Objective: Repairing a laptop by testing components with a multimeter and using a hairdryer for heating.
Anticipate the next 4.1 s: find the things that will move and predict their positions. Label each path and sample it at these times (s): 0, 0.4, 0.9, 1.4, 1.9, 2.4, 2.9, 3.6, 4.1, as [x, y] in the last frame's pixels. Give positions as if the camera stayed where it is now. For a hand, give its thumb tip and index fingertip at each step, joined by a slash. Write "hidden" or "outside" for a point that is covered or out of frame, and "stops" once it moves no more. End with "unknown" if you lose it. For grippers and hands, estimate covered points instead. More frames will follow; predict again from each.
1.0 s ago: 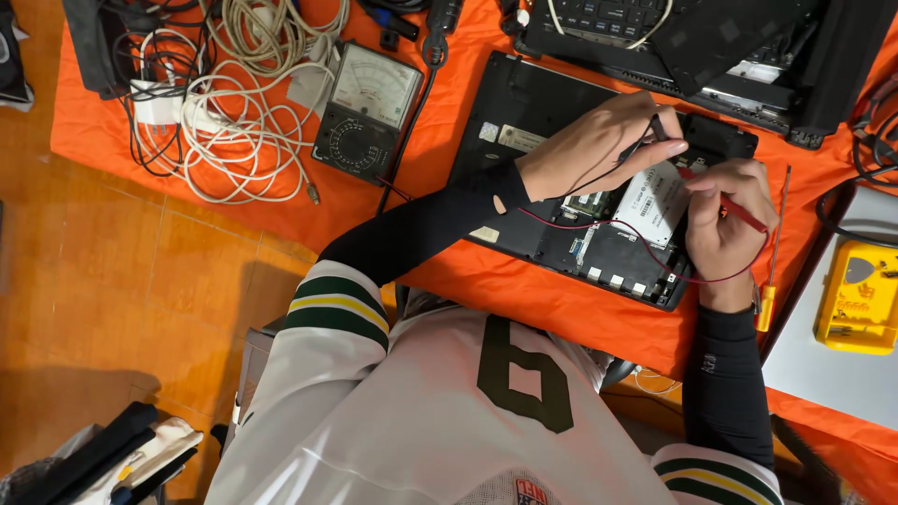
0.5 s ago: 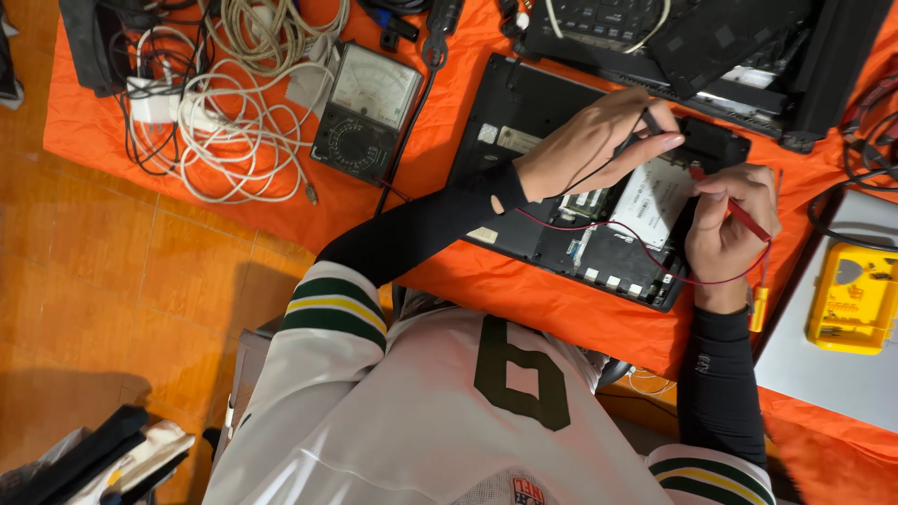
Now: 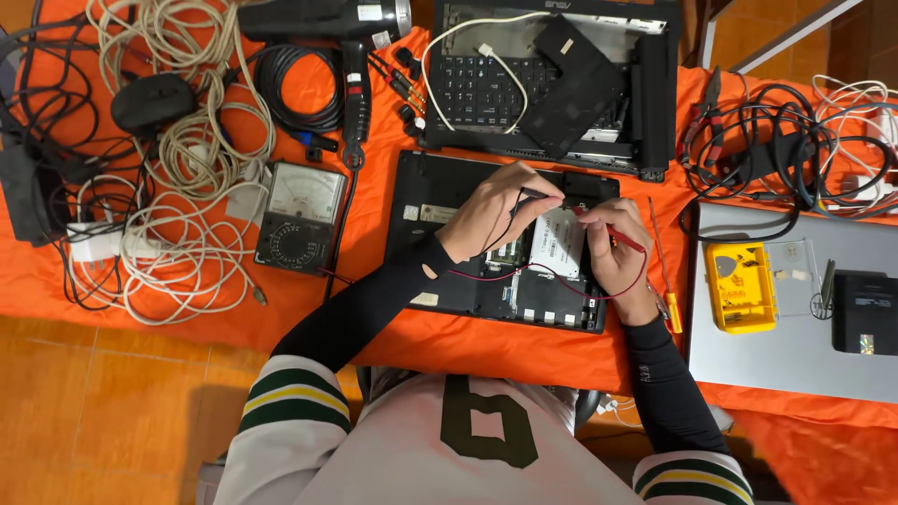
black multimeter probe: [535, 194] [534, 191] [532, 190] [531, 193] [528, 190] [521, 190] [515, 184] stops
left hand: [552, 205]/[553, 196] [555, 204]/[556, 188] [550, 202]/[554, 186] [548, 198]/[555, 188] [547, 194]/[552, 187] [545, 195]/[548, 181] [541, 190]/[542, 177] stops
right hand: [592, 215]/[585, 217] [598, 216]/[588, 208] [600, 212]/[594, 203] [590, 215]/[586, 200] [593, 215]/[588, 201] [590, 211]/[584, 196] [591, 216]/[586, 200] stops

